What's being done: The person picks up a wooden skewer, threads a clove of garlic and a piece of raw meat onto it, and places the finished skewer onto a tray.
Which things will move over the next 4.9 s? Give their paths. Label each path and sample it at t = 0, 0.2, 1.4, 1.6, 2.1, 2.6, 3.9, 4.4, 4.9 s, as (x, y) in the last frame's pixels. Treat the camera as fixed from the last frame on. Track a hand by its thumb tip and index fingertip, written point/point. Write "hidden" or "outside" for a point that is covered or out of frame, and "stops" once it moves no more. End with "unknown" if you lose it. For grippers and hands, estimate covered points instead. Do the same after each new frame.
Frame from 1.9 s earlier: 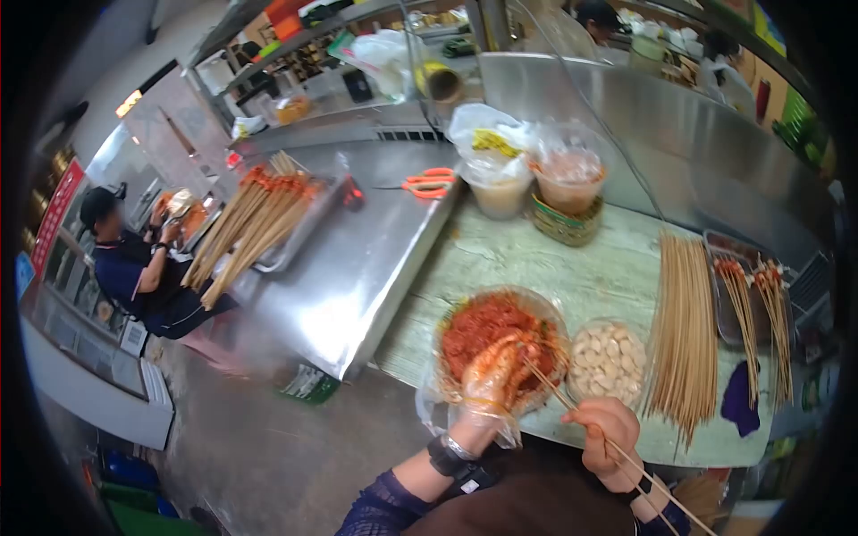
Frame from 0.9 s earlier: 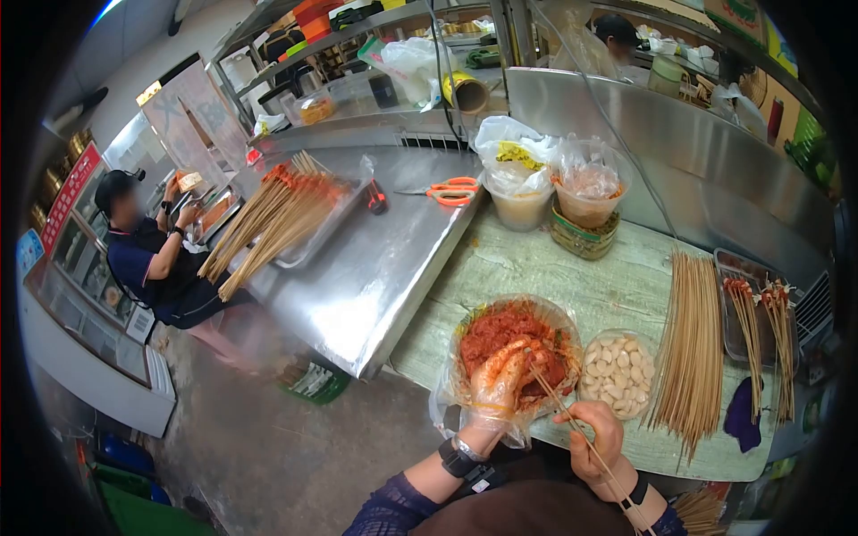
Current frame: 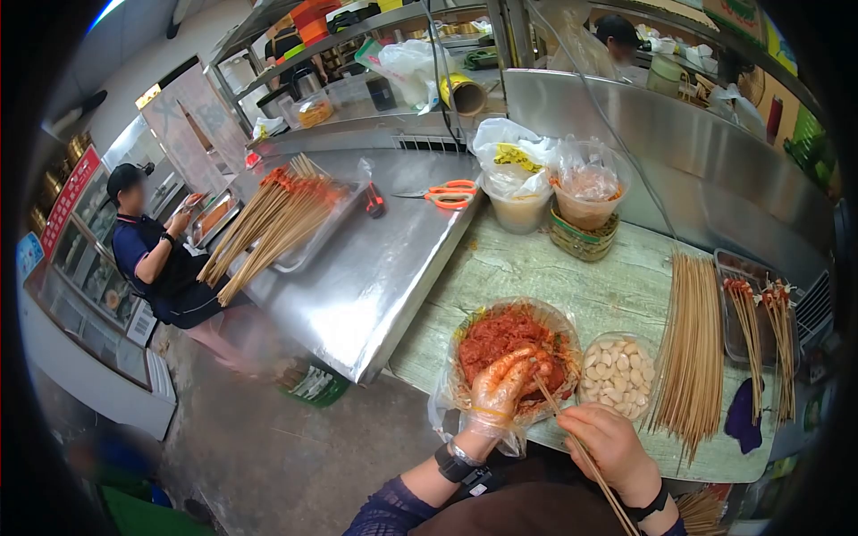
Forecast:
pair of wooden skewers: (594, 469) (596, 466) (724, 388) (760, 342) (752, 351) hidden hidden hidden hidden
pair of wooden skewers: hidden hidden hidden hidden hidden (703, 370) (720, 384) (714, 386) (710, 399)
piece of marinated raw meat: (539, 367) (541, 367) (676, 274) (746, 268) hidden hidden hidden hidden hidden
right hand: (571, 441)/(567, 421) (575, 440)/(571, 420) (730, 369)/(719, 356) (768, 329)/(761, 319) (698, 342)/(706, 342) (718, 338)/(714, 344) (671, 390)/(673, 382) (662, 392)/(663, 385) (655, 397)/(653, 392)

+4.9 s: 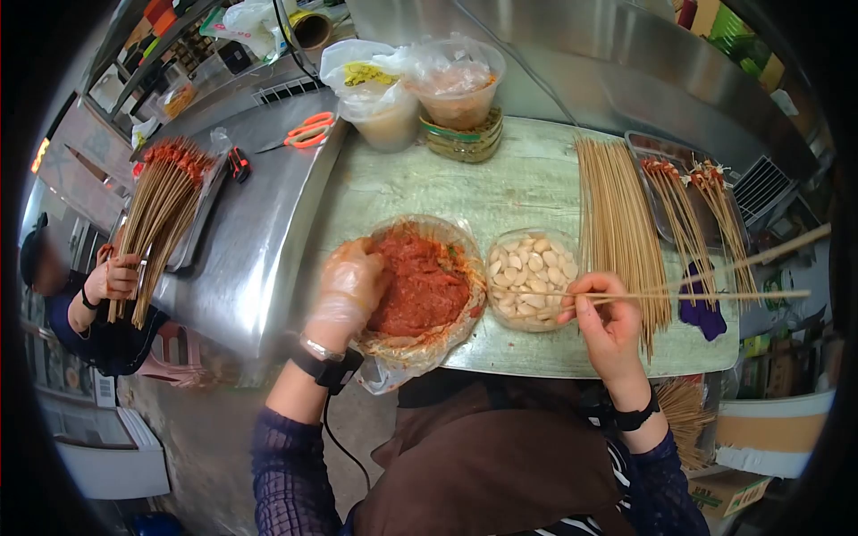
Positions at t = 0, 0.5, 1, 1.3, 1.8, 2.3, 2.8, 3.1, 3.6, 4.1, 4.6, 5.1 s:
pair of wooden skewers: (650, 292) (685, 302) (679, 303) (698, 297) (691, 280) (646, 299) (641, 311) (620, 354) (598, 362) (577, 385) (566, 405) (556, 427)
piece of marinated raw meat: hidden hidden hidden hidden hidden (465, 304) (459, 308) (447, 299) (441, 291) (438, 288) (433, 287) (444, 294)
peeled garlic clove: hidden hidden hidden hidden hidden (485, 302) (458, 295) (436, 285) (432, 280) (428, 278) (419, 282) (433, 286)
left hand: (386, 275)/(381, 266) (421, 286)/(418, 265) (440, 290)/(443, 278) (426, 282)/(431, 274) (428, 291)/(433, 276) (443, 295)/(457, 279) (443, 301)/(450, 285) (422, 288)/(433, 275) (418, 285)/(429, 273) (412, 284)/(423, 269) (409, 289)/(411, 267) (420, 293)/(423, 273)
right hand: (577, 298)/(573, 292) (641, 268)/(617, 273) (615, 266)/(597, 272) (648, 256)/(629, 263) (643, 246)/(622, 257) (632, 270)/(599, 288) (612, 282)/(584, 300) (581, 323)/(560, 326) (549, 329)/(533, 325) (522, 346)/(510, 339) (496, 361)/(493, 337) (463, 349)/(474, 301)

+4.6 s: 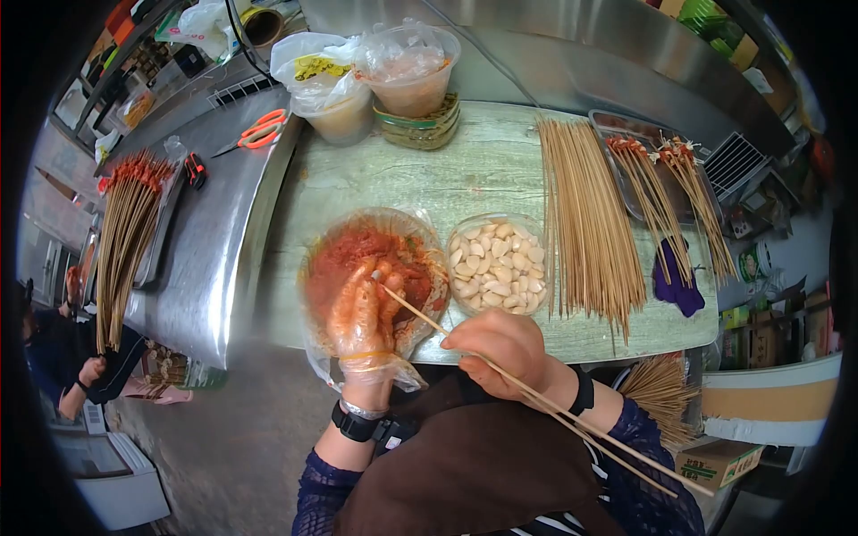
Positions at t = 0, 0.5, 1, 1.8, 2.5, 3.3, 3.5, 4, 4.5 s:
pair of wooden skewers: (539, 398) (531, 421) (527, 400) (519, 388) (570, 291) (660, 207) hidden hidden hidden
pair of wooden skewers: hidden hidden hidden hidden hidden hidden (604, 224) (609, 216) (635, 247)
piece of marinated raw meat: (390, 283) (402, 289) (396, 288) (386, 288) (423, 247) hidden hidden hidden hidden
left hand: (365, 287)/(367, 264) (376, 290)/(380, 269) (372, 286)/(377, 269) (357, 280)/(338, 254) (351, 275)/(328, 244) (356, 286)/(335, 259) (354, 288)/(335, 259) (326, 287)/(315, 260) (401, 273)/(404, 260)
right hand: (458, 359)/(453, 334) (425, 347)/(428, 297) (458, 349)/(450, 335) (474, 373)/(464, 344) (570, 289)/(558, 279) (595, 205)/(605, 202) (595, 210)/(602, 213) (634, 185)/(625, 182) (657, 237)/(643, 233)

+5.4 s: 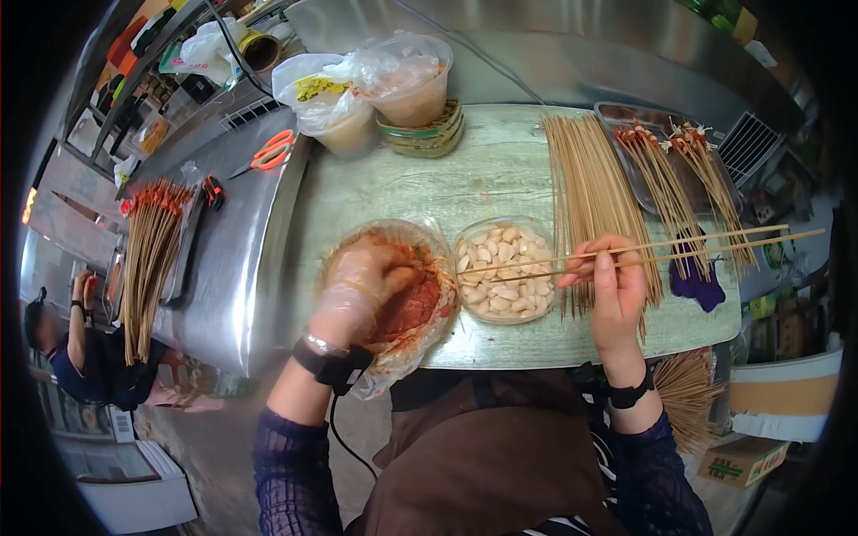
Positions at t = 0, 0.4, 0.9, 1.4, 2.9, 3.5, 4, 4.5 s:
pair of wooden skewers: (633, 255) (641, 273) (626, 291) (644, 281) (599, 284) (578, 343) (570, 393) (563, 398)
piece of marinated raw meat: hidden hidden (367, 291) hidden (416, 310) (417, 301) (415, 296) (411, 294)
peeled garlic clove: hidden hidden hidden hidden (438, 290) (399, 292) (391, 284) (392, 286)
left hand: (407, 274)/(399, 262) (414, 287)/(409, 282) (354, 279)/(362, 272) (363, 289)/(360, 272) (415, 318)/(392, 277) (401, 307)/(394, 285) (380, 299)/(385, 278) (378, 298)/(388, 278)
right hand: (601, 255)/(590, 243) (590, 271)/(580, 261) (559, 278)/(546, 275) (586, 254)/(563, 258) (607, 253)/(567, 274) (546, 320)/(514, 324) (493, 367)/(485, 352) (484, 370)/(477, 356)

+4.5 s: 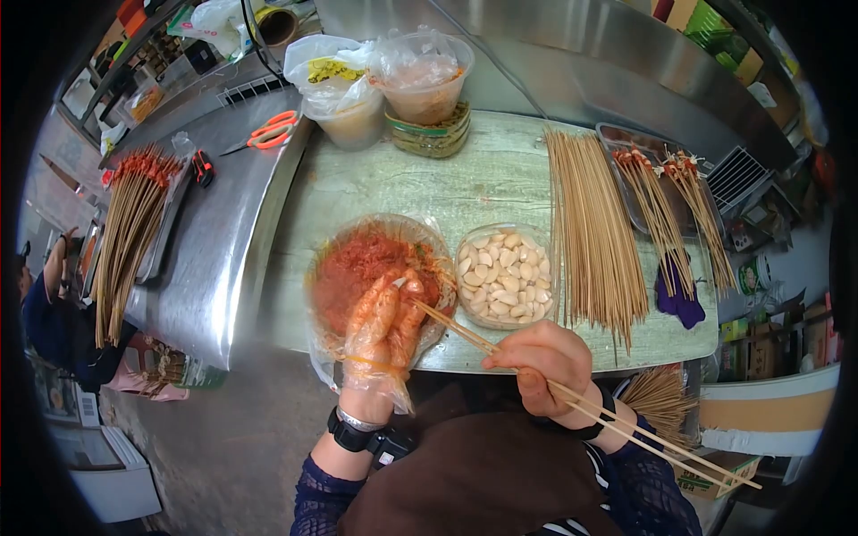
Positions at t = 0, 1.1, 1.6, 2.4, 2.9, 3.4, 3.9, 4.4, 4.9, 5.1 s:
pair of wooden skewers: (576, 399) (528, 398) (515, 394) (668, 222) hidden hidden hidden hidden hidden hidden
pair of wooden skewers: hidden hidden hidden hidden hidden hidden hidden (584, 238) (649, 218) (634, 235)
piece of marinated raw meat: (410, 293) (392, 284) (394, 294) (644, 153) hidden hidden hidden hidden hidden hidden
peeled garlic clove: (399, 283) (378, 276) hidden hidden hidden hidden hidden hidden hidden hidden
left hand: (385, 295)/(394, 275) (369, 294)/(369, 271) (374, 295)/(374, 272) (361, 289)/(348, 261) (364, 292)/(356, 269) (368, 291)/(359, 270) (370, 291)/(362, 268) (367, 291)/(360, 271) (308, 284)/(304, 263) (334, 305)/(331, 299)
right hand: (508, 371)/(501, 357) (456, 358)/(448, 346) (425, 341)/(420, 320) (659, 190)/(649, 183) (598, 222)/(605, 229) (598, 223)/(606, 231) (576, 228)/(583, 233) (579, 230)/(585, 239) (670, 197)/(657, 197) (609, 242)/(602, 238)

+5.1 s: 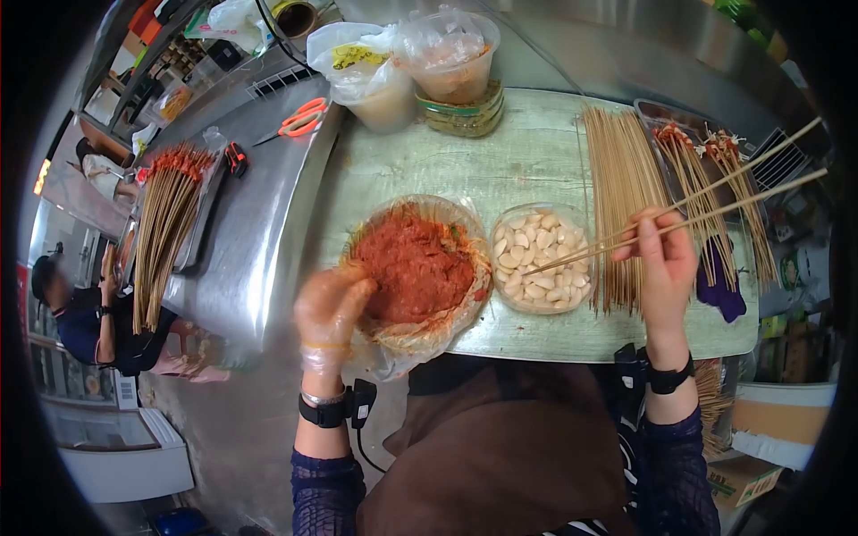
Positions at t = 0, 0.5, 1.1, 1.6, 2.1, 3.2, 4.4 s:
pair of wooden skewers: (673, 216) (664, 274) (678, 285) (702, 293) (681, 307) (653, 372) (624, 359)
piece of marinated raw meat: hidden hidden (388, 277) hidden hidden (459, 302) (445, 273)
peeled garlic clove: hidden hidden hidden hidden hidden (458, 284) (429, 265)
left hand: (363, 287)/(361, 281) (411, 306)/(408, 297) (372, 268)/(379, 260) (392, 271)/(400, 264) (422, 279)/(424, 265) (454, 298)/(452, 274) (420, 272)/(429, 255)
right hand: (647, 223)/(639, 218) (611, 269)/(603, 262) (646, 265)/(635, 256) (664, 256)/(636, 259) (597, 263)/(582, 275) (565, 335)/(551, 332) (564, 328)/(544, 322)

